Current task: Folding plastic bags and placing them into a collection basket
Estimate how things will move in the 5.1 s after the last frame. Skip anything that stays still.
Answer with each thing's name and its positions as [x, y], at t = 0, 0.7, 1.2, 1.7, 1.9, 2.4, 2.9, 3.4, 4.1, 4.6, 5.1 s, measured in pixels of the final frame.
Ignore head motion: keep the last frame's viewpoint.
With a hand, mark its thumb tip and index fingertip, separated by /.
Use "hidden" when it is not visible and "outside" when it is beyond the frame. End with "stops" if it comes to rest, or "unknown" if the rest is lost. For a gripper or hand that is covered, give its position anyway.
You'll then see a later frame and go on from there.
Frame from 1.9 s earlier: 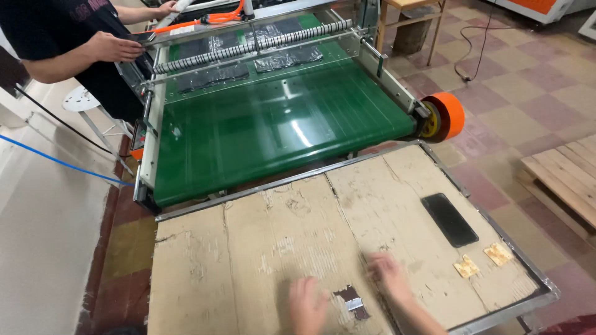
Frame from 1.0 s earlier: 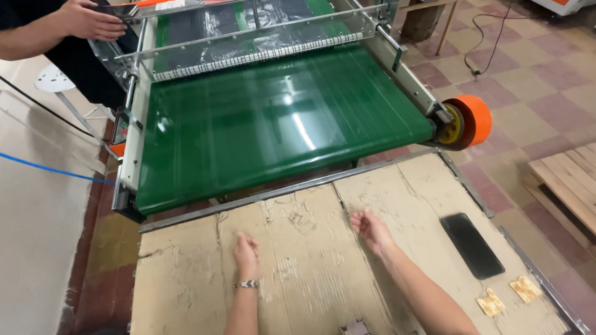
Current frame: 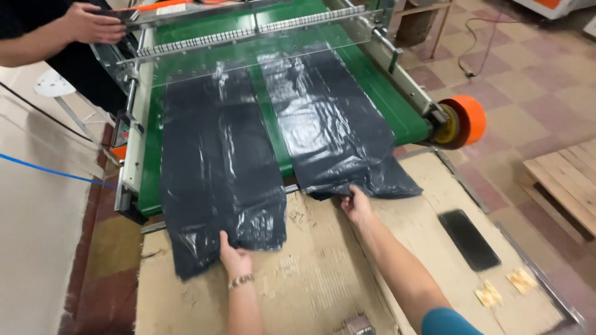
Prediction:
black plastic bag: [220, 172] outside outside hidden outside [225, 326] outside outside [244, 334] outside outside
black plastic bag: [331, 126] [357, 183] stops
right hand: [349, 185]/[351, 189] [333, 309]/[324, 269] outside outside [306, 267]/[305, 261] [326, 334]/[330, 320] outside/[348, 324] [287, 242]/[283, 218] [282, 255]/[280, 249] [341, 332]/[320, 321] outside

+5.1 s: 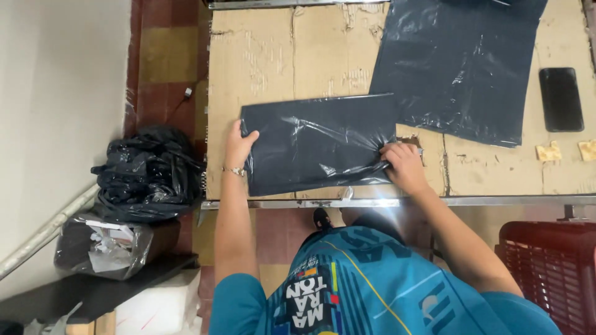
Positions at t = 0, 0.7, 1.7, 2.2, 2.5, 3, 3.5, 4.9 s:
black plastic bag: [319, 144] [312, 151] [330, 154] [292, 164] [277, 155] stops
black plastic bag: [456, 56] [456, 56] [456, 56] [509, 12] outside outside outside [473, 46]
left hand: [261, 132]/[245, 120] [292, 159]/[276, 134] [276, 135]/[280, 141] [272, 134]/[259, 120] [394, 138]/[397, 105] [380, 110]/[387, 94] [433, 221]/[422, 220] [403, 63]/[394, 46]
right hand: [386, 167]/[383, 160] [344, 144]/[350, 113] [361, 175]/[351, 181] [475, 140]/[482, 139] [475, 124]/[508, 121] [520, 39]/[529, 40] [594, 247]/outside [470, 28]/[478, 1]

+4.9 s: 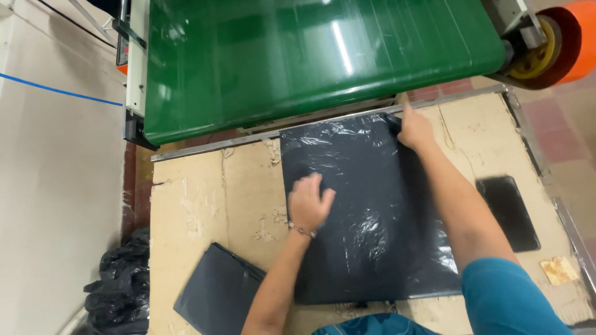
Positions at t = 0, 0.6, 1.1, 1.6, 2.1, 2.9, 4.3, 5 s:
black plastic bag: [219, 290] [219, 290] [219, 290] [219, 290] [219, 290] [219, 290] [223, 334] outside
black plastic bag: [371, 209] [372, 249] [380, 254] [408, 284] [430, 277] [249, 297] outside outside
left hand: [333, 190]/[321, 175] [283, 205]/[293, 203] [328, 315]/[326, 297] [374, 245]/[380, 252] [381, 233]/[372, 231] [199, 294]/[189, 283] [222, 300]/[218, 286] outside
right hand: [404, 134]/[406, 109] [453, 278]/[443, 269] [397, 300]/[393, 281] [400, 332]/outside [445, 311]/[430, 310] [293, 321]/[300, 294] outside/[255, 298] outside

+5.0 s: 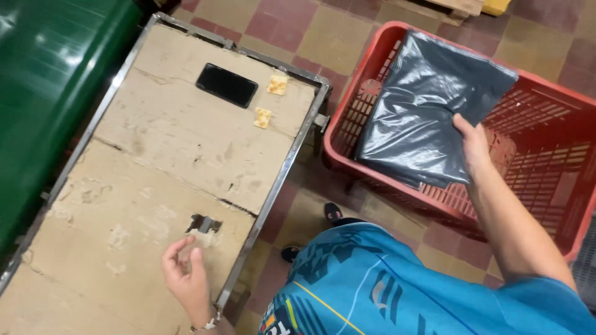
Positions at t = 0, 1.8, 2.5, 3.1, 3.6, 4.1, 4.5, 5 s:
black plastic bag: hidden outside outside outside [116, 109] stops
left hand: [195, 249]/[185, 241] outside [1, 235]/[26, 234] [1, 259]/[13, 261] outside [106, 290]/[89, 280] [116, 300]/[117, 294] [181, 322]/[164, 320]
right hand: [452, 116]/[449, 115] [228, 175]/[225, 169] [110, 108]/[113, 115] [116, 110]/[113, 109] [182, 225]/[195, 234] [186, 250]/[176, 224] [185, 246]/[171, 226] [169, 235]/[185, 250]

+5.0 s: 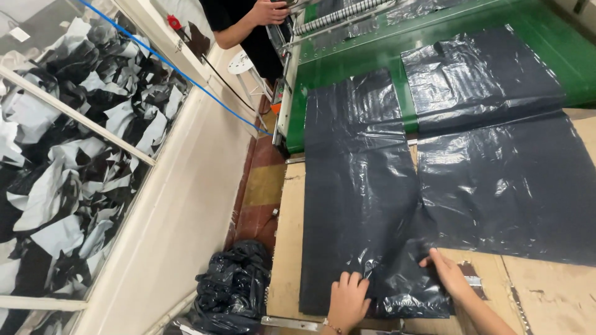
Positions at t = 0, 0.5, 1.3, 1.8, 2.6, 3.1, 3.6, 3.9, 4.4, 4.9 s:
black plastic bag: [365, 195] [364, 204] [346, 261] [360, 333] [375, 216] [372, 214] [373, 250] [374, 255] [375, 256] [376, 261]
left hand: [369, 301]/[366, 285] [376, 308]/[378, 299] [284, 332]/[291, 312] outside [316, 208]/[307, 209] [338, 209]/[326, 200] [334, 231]/[326, 223] [312, 228]/[320, 225] [338, 256]/[321, 235] [347, 301]/[330, 268]
right hand: [433, 248]/[420, 266] [422, 268]/[434, 280] [468, 289]/[438, 268] outside [410, 174]/[420, 172] [398, 171]/[400, 147] [429, 223]/[426, 219] [451, 276]/[443, 269] [411, 274]/[414, 260] [416, 252]/[424, 228]

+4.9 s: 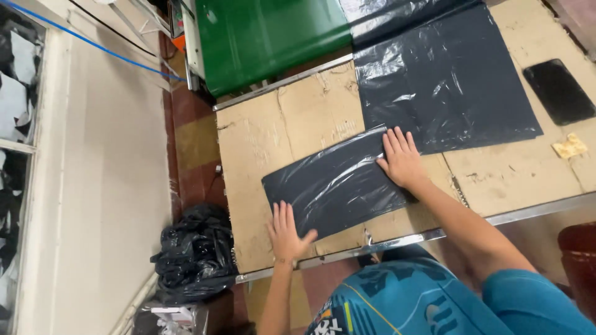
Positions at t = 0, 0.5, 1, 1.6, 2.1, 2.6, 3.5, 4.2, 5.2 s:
black plastic bag: [337, 184] [341, 210] [323, 198] [301, 200] stops
black plastic bag: [438, 65] [438, 65] [438, 65] [465, 18] [497, 12] outside [441, 68] [469, 57] [491, 98]
left hand: [316, 230]/[292, 204] [327, 215]/[330, 223] [289, 194]/[276, 189] [430, 165]/[419, 132] [388, 141]/[393, 136] [496, 277]/[492, 266] [351, 88]/[337, 89] [345, 95]/[376, 93] [429, 193]/[421, 187]
right hand: [371, 164]/[375, 139] [355, 247]/[352, 246] [433, 162]/[432, 160] [497, 113]/[513, 113] [535, 78]/[559, 55] unknown

